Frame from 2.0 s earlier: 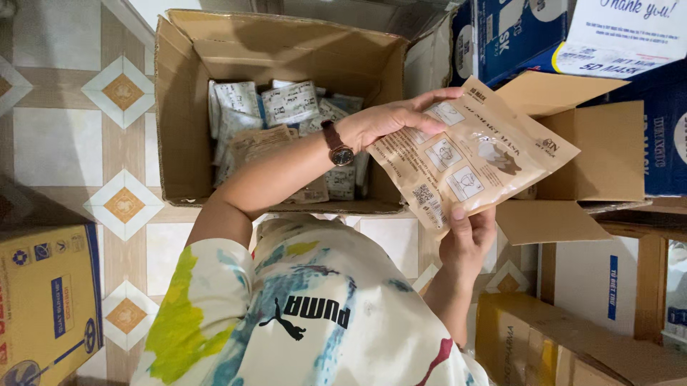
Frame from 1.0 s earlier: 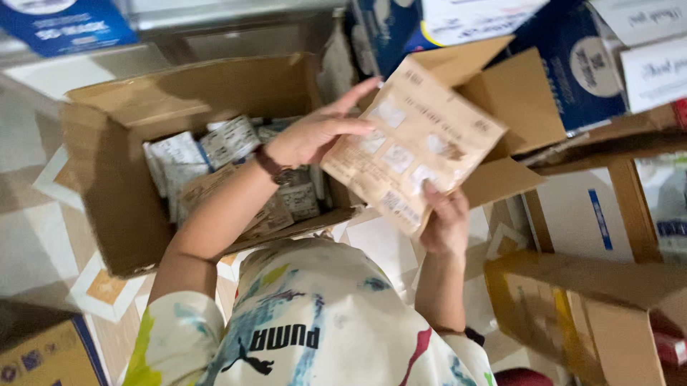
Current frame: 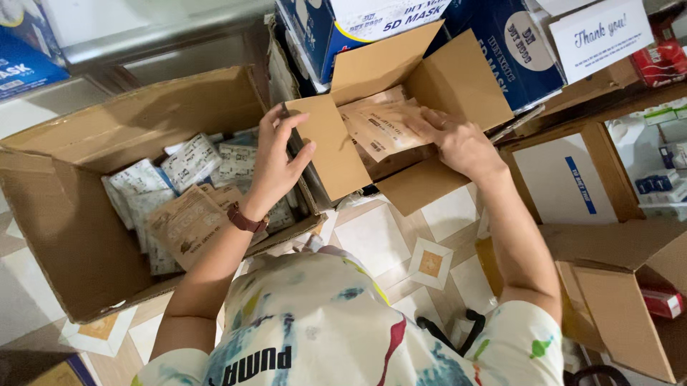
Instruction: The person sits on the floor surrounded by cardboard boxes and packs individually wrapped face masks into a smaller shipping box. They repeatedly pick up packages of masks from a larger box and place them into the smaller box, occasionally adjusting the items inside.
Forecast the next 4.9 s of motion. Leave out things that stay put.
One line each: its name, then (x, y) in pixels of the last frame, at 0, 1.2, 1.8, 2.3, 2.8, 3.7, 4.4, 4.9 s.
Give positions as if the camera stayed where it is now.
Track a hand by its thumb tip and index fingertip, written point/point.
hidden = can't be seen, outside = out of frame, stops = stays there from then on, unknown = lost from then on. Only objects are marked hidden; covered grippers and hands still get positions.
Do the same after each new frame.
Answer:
beige mask packet: (386, 127) (388, 115) (398, 115) (401, 115) (406, 115) stops
beige mask packet: (188, 225) (188, 225) (188, 225) (188, 225) (188, 225) (188, 225) (222, 221) (221, 212)
left hand: (313, 146)/(304, 116) (294, 135)/(302, 117) (291, 131)/(309, 115) (296, 132)/(316, 119) (287, 131)/(310, 117) (229, 139)/(229, 129) (215, 200)/(195, 186) (205, 192)/(207, 194)
right hand: (448, 138)/(408, 115) (411, 150)/(373, 140) (389, 155)/(377, 139) (391, 158)/(372, 138) (320, 212)/(315, 217) (291, 196)/(287, 188) (297, 198)/(294, 188) (294, 205)/(292, 195)

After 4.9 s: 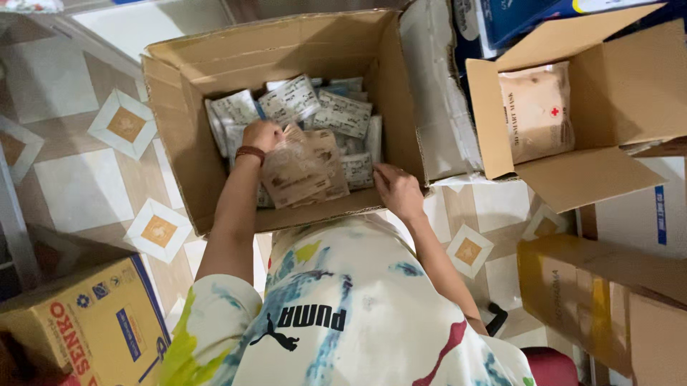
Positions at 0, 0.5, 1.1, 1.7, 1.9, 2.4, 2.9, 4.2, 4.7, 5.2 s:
beige mask packet: (292, 161) (313, 105) (490, 160) (634, 137) (667, 110) (587, 121) (533, 127) (513, 108) stops
left hand: (279, 137)/(280, 139) (281, 86)/(268, 90) (328, 146)/(327, 139) (498, 168)/(490, 166) (492, 144)/(498, 138) (463, 166)/(471, 148) (456, 166)/(468, 148) (374, 84)/(389, 80) (361, 83)/(375, 80) (347, 87)/(359, 83)
right hand: (376, 175)/(377, 164) (371, 173)/(368, 166) (501, 151)/(455, 124) (585, 147)/(586, 133) (649, 127)/(650, 115) (582, 127)/(589, 109) (559, 132)/(581, 104) (436, 191)/(424, 187) (378, 174)/(375, 163) (373, 174)/(374, 164)

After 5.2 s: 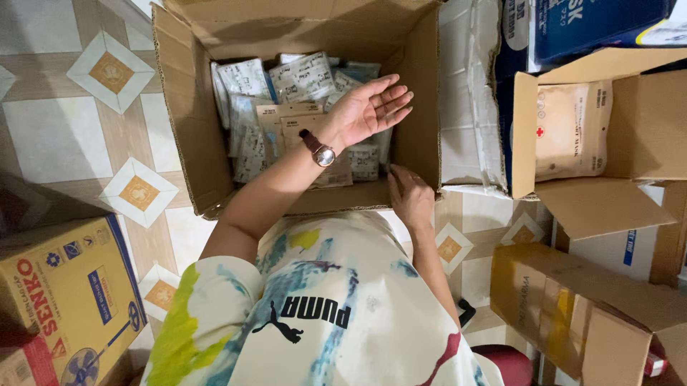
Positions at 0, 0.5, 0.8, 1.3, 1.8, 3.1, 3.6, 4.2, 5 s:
beige mask packet: (309, 145) (309, 145) (309, 145) (331, 153) (389, 142) (608, 165) (548, 122) (530, 123) (511, 137)
left hand: (384, 81)/(396, 79) (321, 73)/(321, 68) (303, 119)/(288, 108) (308, 135)/(300, 127) (350, 127)/(351, 119) (463, 63)/(496, 73) (425, 55)/(467, 62) (425, 62)/(462, 67) (433, 75)/(461, 78)
right hand: (392, 175)/(394, 165) (397, 173)/(400, 164) (396, 174)/(399, 164) (396, 174)/(399, 164) (394, 175)/(422, 144) (664, 203)/(672, 212) (608, 154)/(611, 140) (579, 148)/(586, 131) (517, 176)/(523, 144)

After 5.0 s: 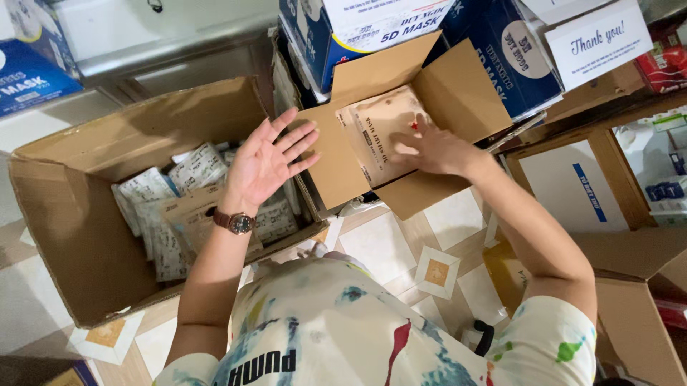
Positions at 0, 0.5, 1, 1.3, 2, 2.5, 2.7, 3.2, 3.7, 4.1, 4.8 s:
beige mask packet: (384, 134) (396, 123) (425, 112) (425, 112) (425, 112) (425, 112) (425, 112) hidden hidden hidden hidden
beige mask packet: (202, 222) (202, 222) (202, 222) (220, 221) (226, 195) (252, 188) (285, 183) (472, 110) (433, 113) (413, 122) (402, 125)
left hand: (265, 122)/(295, 113) (238, 121)/(264, 110) (201, 185)/(202, 186) (228, 207)/(225, 196) (241, 191)/(233, 187) (246, 206)/(245, 205) (264, 214)/(266, 216) (346, 153)/(354, 135) (389, 207)/(403, 172) (383, 213)/(394, 176) (378, 214)/(383, 185)
right hand: (395, 163)/(391, 136) (396, 160)/(394, 121) (319, 222)/(314, 222) (297, 206)/(292, 201) (306, 205)/(304, 199) (349, 173)/(320, 175) (352, 175)/(337, 173) (519, 135)/(525, 123) (472, 122)/(467, 115) (459, 133)/(471, 106) (414, 158)/(410, 126)

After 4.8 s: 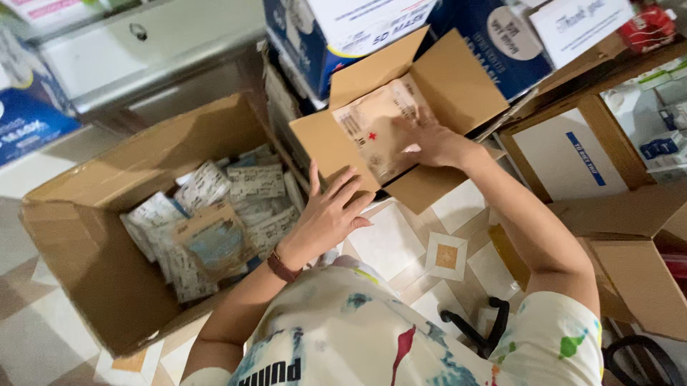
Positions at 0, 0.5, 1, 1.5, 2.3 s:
beige mask packet: (384, 129) (411, 114) stops
mask packet with blue heart: (216, 240) (216, 240) (232, 236) (216, 214) (270, 232)
left hand: (370, 226)/(371, 196) (233, 173)/(225, 165) (218, 219)/(211, 206) (214, 202)/(209, 198) (231, 215)/(231, 211)
right hand: (401, 161)/(393, 128) (361, 193)/(354, 183) (305, 216)/(301, 211) (303, 221)/(301, 214) (336, 215)/(319, 188)

